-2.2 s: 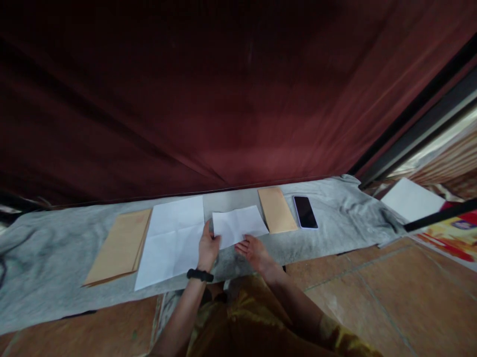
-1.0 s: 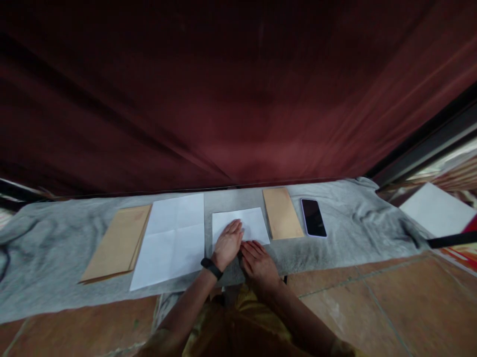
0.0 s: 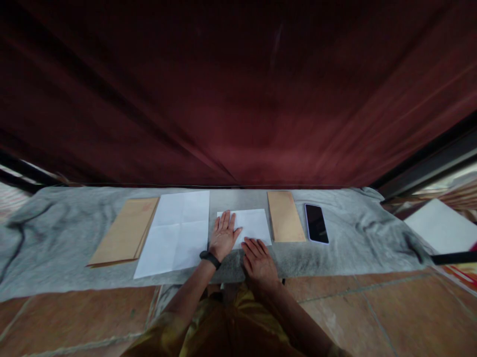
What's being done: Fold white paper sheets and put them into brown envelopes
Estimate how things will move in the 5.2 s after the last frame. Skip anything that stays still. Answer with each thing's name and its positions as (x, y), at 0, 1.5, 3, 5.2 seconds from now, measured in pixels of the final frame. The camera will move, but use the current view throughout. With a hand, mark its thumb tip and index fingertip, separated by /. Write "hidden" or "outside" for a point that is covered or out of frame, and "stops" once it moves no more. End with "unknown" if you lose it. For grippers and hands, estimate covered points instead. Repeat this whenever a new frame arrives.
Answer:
folded white paper sheet: (243, 228) (242, 229) (243, 229) (246, 204)
left hand: (240, 230)/(234, 215) (243, 241)/(242, 225) (245, 235)/(244, 221) (224, 207)/(221, 208)
right hand: (245, 257)/(240, 246) (247, 226)/(247, 215) (253, 230)/(253, 218) unknown

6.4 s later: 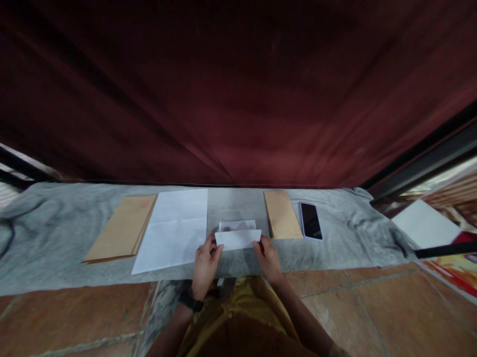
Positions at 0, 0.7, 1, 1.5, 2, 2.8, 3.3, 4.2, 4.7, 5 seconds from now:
left hand: (221, 246)/(216, 235) (221, 242)/(217, 227) (221, 243)/(220, 232) (243, 255)/(239, 237) (234, 261)/(233, 242) (234, 256)/(230, 237) (240, 241)/(240, 226) (222, 254)/(230, 234) (244, 264)/(246, 249) (246, 266)/(249, 249)
right hand: (256, 244)/(254, 241) (256, 240)/(257, 229) (256, 240)/(257, 231) (255, 239)/(257, 229) (227, 242)/(226, 231) (246, 244)/(249, 227) (245, 244)/(248, 228) (261, 245)/(255, 230) (248, 251)/(244, 239) (252, 241)/(250, 229)

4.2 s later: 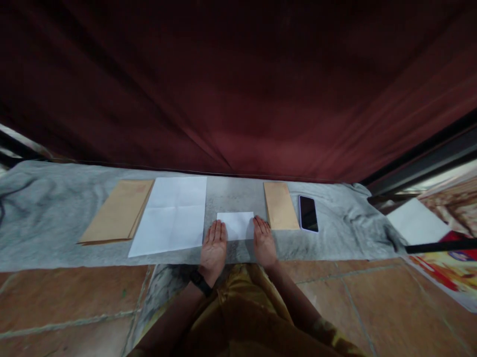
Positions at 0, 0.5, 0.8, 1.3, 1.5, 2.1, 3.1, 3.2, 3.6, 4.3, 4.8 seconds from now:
folded white paper sheet: (236, 225) (235, 226) (235, 225) (235, 225) (235, 225) (235, 226) (233, 225) (233, 226) (235, 227) (246, 215) (237, 223)
left hand: (219, 241)/(228, 223) (241, 252)/(243, 238) (242, 254)/(246, 238) (241, 255)/(243, 240) (238, 259)/(237, 240) (231, 259)/(228, 239) (226, 217)/(228, 210) (226, 216)/(227, 212) (232, 218)/(227, 219) (232, 226)/(232, 221) (220, 227)/(223, 216)
right hand: (258, 235)/(253, 220) (245, 240)/(242, 228) (249, 231)/(248, 219) (242, 233)/(238, 223) (240, 244)/(237, 231) (247, 252)/(242, 237) (246, 244)/(246, 231) (244, 243)/(246, 230) (241, 246)/(243, 228) (253, 225)/(244, 222) (247, 242)/(242, 238)

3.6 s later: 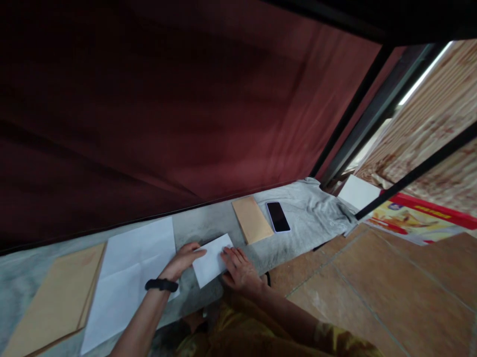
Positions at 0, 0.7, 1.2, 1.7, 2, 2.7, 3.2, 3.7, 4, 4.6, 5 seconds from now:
folded white paper sheet: (212, 259) (218, 242) (215, 254) (215, 253) (214, 253) (216, 255) (216, 254) stops
left hand: (207, 251)/(203, 254) (207, 259)/(208, 254) (198, 265)/(199, 252) (195, 263)/(194, 249) (220, 296)/(211, 276) (226, 294)/(211, 275) (222, 297)/(211, 274) (219, 295)/(210, 274) (217, 292)/(210, 274) (217, 262)/(212, 248) (214, 263)/(211, 247)
right hand: (224, 276)/(221, 256) (226, 250)/(219, 249) (227, 269)/(223, 267) (217, 283)/(210, 271) (218, 280)/(210, 270) (200, 261)/(195, 252) (220, 264)/(214, 252) (240, 257)/(231, 244) (224, 270)/(217, 258) (221, 278)/(215, 265) (220, 260)/(217, 249)

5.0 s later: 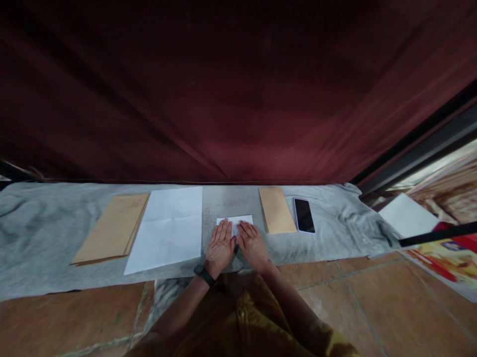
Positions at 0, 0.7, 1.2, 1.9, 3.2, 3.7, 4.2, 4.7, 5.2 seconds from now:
left hand: (233, 239)/(232, 224) (234, 239)/(224, 224) (234, 256)/(226, 238) (250, 265)/(245, 243) (229, 260)/(228, 243) (233, 237)/(230, 224) (236, 234)/(229, 223) (239, 237)/(233, 222) (235, 237)/(234, 222)
right hand: (239, 238)/(237, 227) (242, 235)/(243, 221) (242, 235)/(243, 222) (248, 234)/(244, 222) (249, 257)/(245, 242) (247, 239)/(241, 228) (245, 237)/(244, 224) (243, 238)/(244, 224) (238, 236)/(238, 223)

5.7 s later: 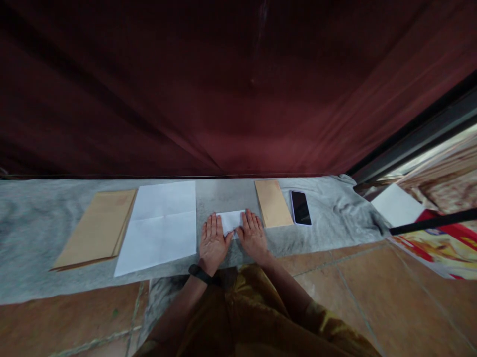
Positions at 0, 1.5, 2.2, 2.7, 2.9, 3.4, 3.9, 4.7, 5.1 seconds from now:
folded white paper sheet: (229, 224) (232, 225) (232, 226) (231, 225) (235, 224) (226, 241) (225, 239) (233, 226) (237, 213)
left hand: (231, 232)/(219, 217) (227, 259)/(225, 240) (225, 252)/(222, 237) (219, 232)/(211, 224) (224, 230)/(218, 223) (216, 219)/(218, 216) (215, 217)/(215, 219) (216, 217)/(214, 218) (213, 216)/(212, 215)
right hand: (239, 229)/(243, 214) (227, 252)/(223, 236) (243, 249)/(240, 233) (238, 245)/(234, 232) (236, 240)/(229, 226) (235, 228)/(232, 232) (237, 238)/(235, 242) (252, 227)/(249, 230) (258, 216)/(253, 214)

